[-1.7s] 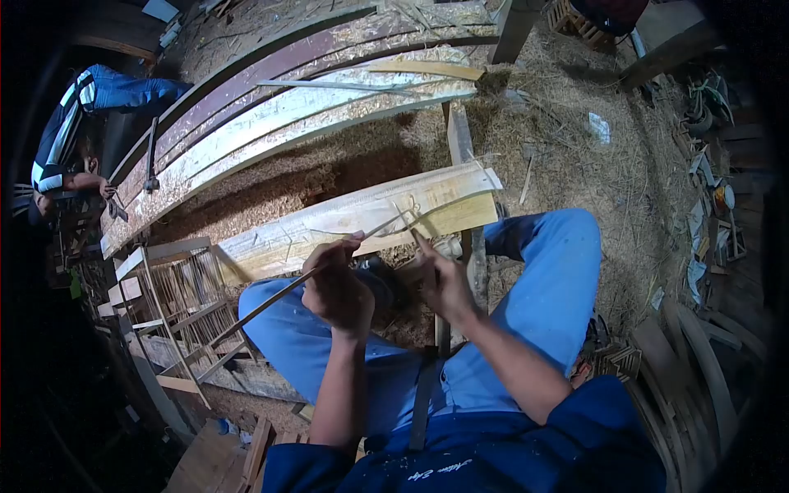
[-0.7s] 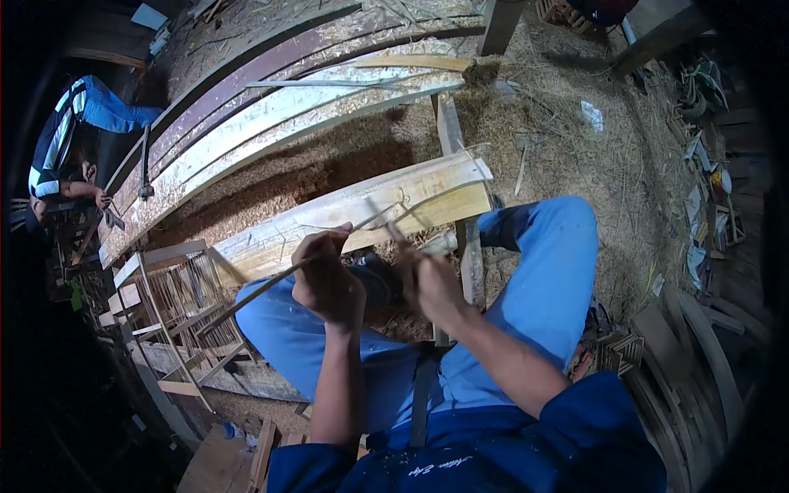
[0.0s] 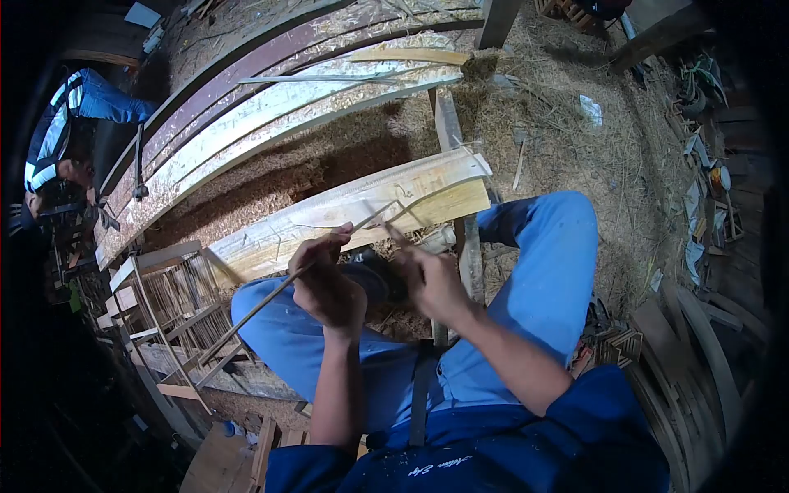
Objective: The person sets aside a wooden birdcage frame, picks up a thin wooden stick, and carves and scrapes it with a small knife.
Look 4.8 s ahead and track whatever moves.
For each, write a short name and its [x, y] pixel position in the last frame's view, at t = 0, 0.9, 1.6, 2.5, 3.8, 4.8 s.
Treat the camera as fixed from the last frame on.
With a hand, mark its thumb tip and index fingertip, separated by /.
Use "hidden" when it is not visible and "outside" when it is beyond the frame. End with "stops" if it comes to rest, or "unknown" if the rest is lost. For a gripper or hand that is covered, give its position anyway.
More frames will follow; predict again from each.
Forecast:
thin wooden stick: [303, 270] [304, 272] [297, 262] [313, 322] [384, 365] [382, 396]
small knife: [392, 232] [397, 232] [453, 211] [519, 268] [426, 337] [416, 371]
left hand: [319, 251]/[318, 236] [323, 253]/[319, 239] [253, 274]/[261, 258] [225, 343]/[202, 349] [381, 360]/[403, 344] [380, 378]/[399, 364]
right hand: [406, 256]/[395, 238] [410, 253]/[400, 221] [445, 214]/[426, 219] [489, 263]/[469, 264] [440, 358]/[412, 317] [444, 369]/[394, 375]

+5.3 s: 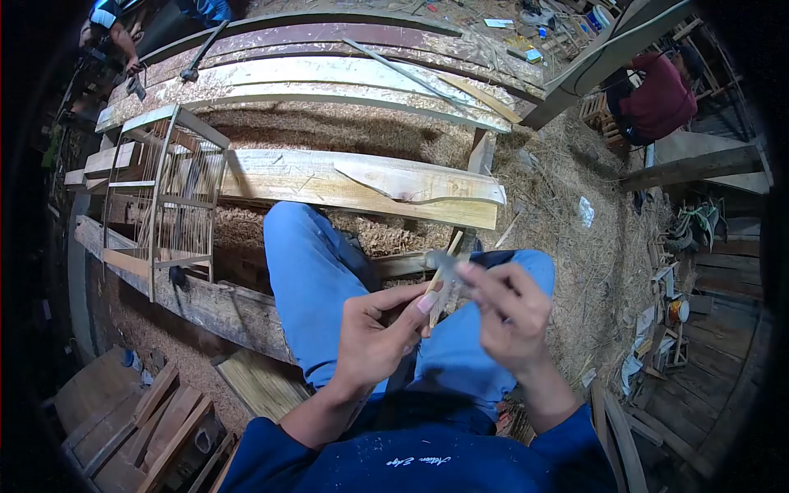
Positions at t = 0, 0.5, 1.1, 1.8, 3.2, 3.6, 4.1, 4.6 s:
thin wooden stick: [413, 317] [409, 318] [409, 319] [415, 327] [415, 330] [414, 334] stops
small knife: [466, 276] [460, 274] [461, 271] [443, 298] [460, 294] [453, 301] [464, 280] [496, 242]
left hand: [428, 297]/[439, 285] [423, 296]/[432, 286] [421, 291]/[438, 297] [422, 299]/[440, 304] [421, 293]/[442, 302] [427, 304]/[445, 312] [430, 300]/[446, 302] [435, 304]/[450, 306]
right hand: [475, 290]/[462, 260] [468, 290]/[455, 259] [466, 291]/[454, 256] [463, 296]/[447, 267] [460, 309]/[453, 277] [456, 316]/[447, 292] [464, 301]/[450, 270] [491, 263]/[486, 232]

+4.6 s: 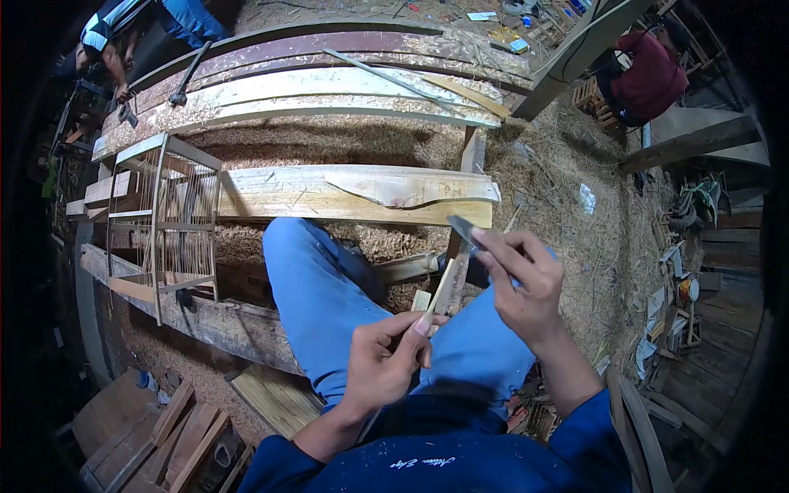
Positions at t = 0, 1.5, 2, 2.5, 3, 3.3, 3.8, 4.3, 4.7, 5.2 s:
thin wooden stick: [413, 343] [408, 343] [408, 337] [403, 339] [412, 344] [412, 349] [415, 355] [409, 358] [417, 350] [419, 349]
small knife: [483, 245] [451, 281] [454, 257] [489, 284] [454, 344] [456, 350] [460, 359] [503, 315] [462, 353] [465, 352]
left hand: [425, 313]/[442, 313] [418, 317]/[434, 315] [421, 314]/[437, 318] [404, 308]/[428, 319] [410, 318]/[434, 328] [417, 330]/[433, 336] [421, 337]/[433, 345] [418, 343]/[433, 349] [430, 341]/[441, 339] [427, 340]/[439, 332]
right hand: [481, 267]/[471, 237] [456, 297]/[448, 270] [469, 266]/[464, 242] [484, 262]/[473, 257] [440, 329]/[414, 297] [437, 339]/[409, 312] [442, 352]/[412, 319] [487, 300]/[473, 259] [442, 341]/[420, 303] [444, 344]/[422, 307]

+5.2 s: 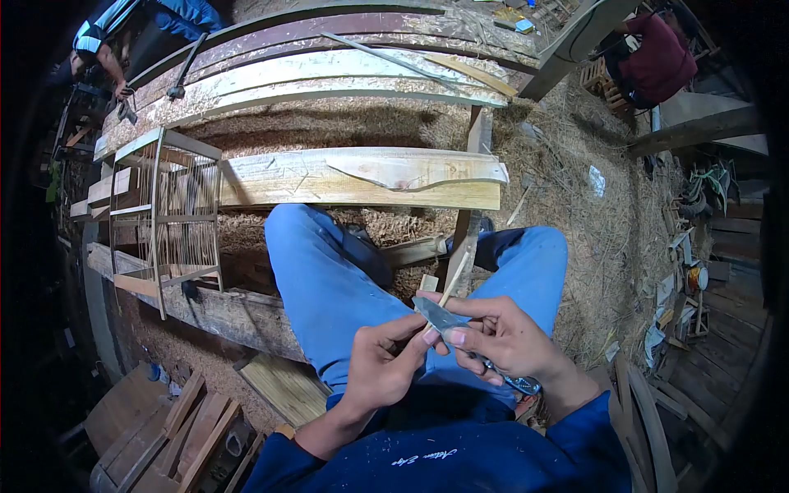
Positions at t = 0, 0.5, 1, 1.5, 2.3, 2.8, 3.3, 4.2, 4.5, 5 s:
thin wooden stick: [423, 339] [417, 343] [420, 330] [422, 277] [365, 206] [330, 187] [342, 183] [374, 196] [364, 223] [364, 211]
small knife: [471, 343] [520, 295] [482, 308] [536, 265] [476, 265] [470, 256] [462, 256] [418, 207] [417, 228] [417, 208]
left hand: [432, 329]/[444, 321] [427, 335]/[437, 320] [427, 321]/[436, 300] [363, 307]/[364, 293] [310, 213]/[304, 192] [335, 173]/[334, 161] [255, 239]/[284, 164] [290, 267]/[338, 243] [282, 304]/[329, 272] [281, 284]/[330, 246]
right hand: [449, 334]/[426, 295] [504, 281]/[495, 232] [463, 313]/[465, 312] [536, 221]/[525, 224] [461, 233]/[454, 235] [467, 232]/[463, 237] [463, 242]/[456, 239] [423, 222]/[421, 198] [412, 233]/[407, 210] [417, 218]/[410, 195]

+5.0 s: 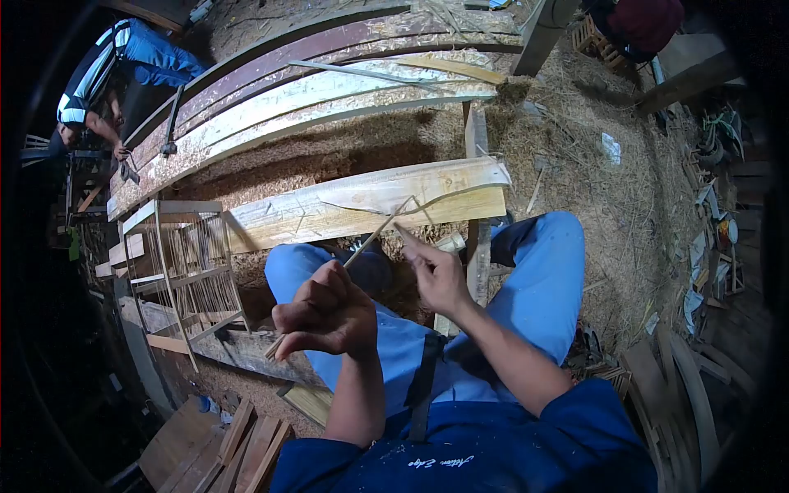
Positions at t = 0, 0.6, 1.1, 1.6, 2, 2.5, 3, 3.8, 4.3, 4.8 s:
thin wooden stick: [338, 275] [330, 269] [327, 261] [338, 261] [337, 262] [330, 260] [342, 258] [333, 259] stops
small knife: [409, 240] [414, 230] [395, 252] [406, 236] [384, 249] [408, 232] [420, 228] stops
left hand: [271, 362]/[313, 315] [259, 353]/[305, 311] [250, 338]/[297, 311] [270, 340]/[312, 311] [261, 334]/[312, 311] [244, 316]/[305, 297] [257, 325]/[320, 303] [251, 334]/[306, 293] [247, 321]/[302, 286] [246, 331]/[308, 299]
right hand: [410, 251]/[401, 227] [412, 243]/[404, 219] [403, 263]/[385, 237] [418, 251]/[401, 228] [404, 264]/[386, 241] [417, 246]/[403, 224] [426, 239]/[415, 218] [423, 231]/[417, 212] [418, 237]/[409, 213] [428, 239]/[421, 219]

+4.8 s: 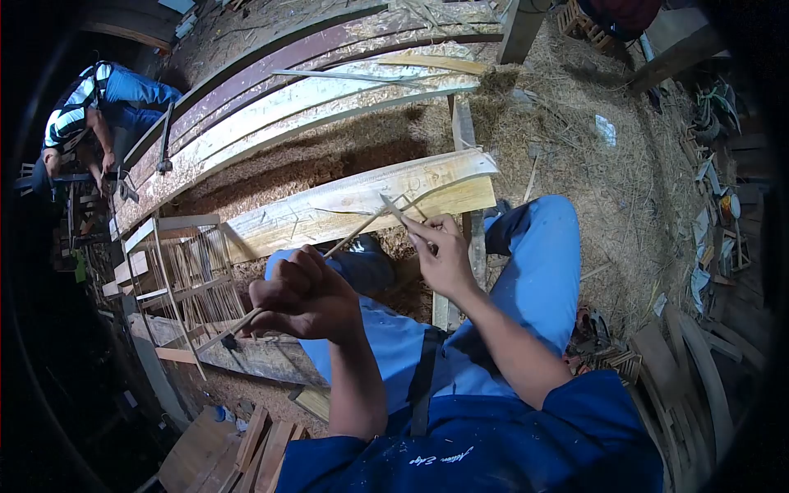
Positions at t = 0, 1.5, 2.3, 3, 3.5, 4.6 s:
small knife: [407, 224] [385, 240] [409, 230] [395, 236] [402, 230] [405, 223]
left hand: [239, 336]/[294, 303] [241, 318]/[293, 306] [250, 341]/[302, 291] [245, 321]/[293, 289] [252, 325]/[298, 292] [246, 314]/[302, 293]
right hand: [416, 236]/[408, 217] [405, 260]/[387, 234] [412, 241]/[401, 221] [409, 245]/[396, 223] [415, 246]/[400, 223] [414, 232]/[404, 213]

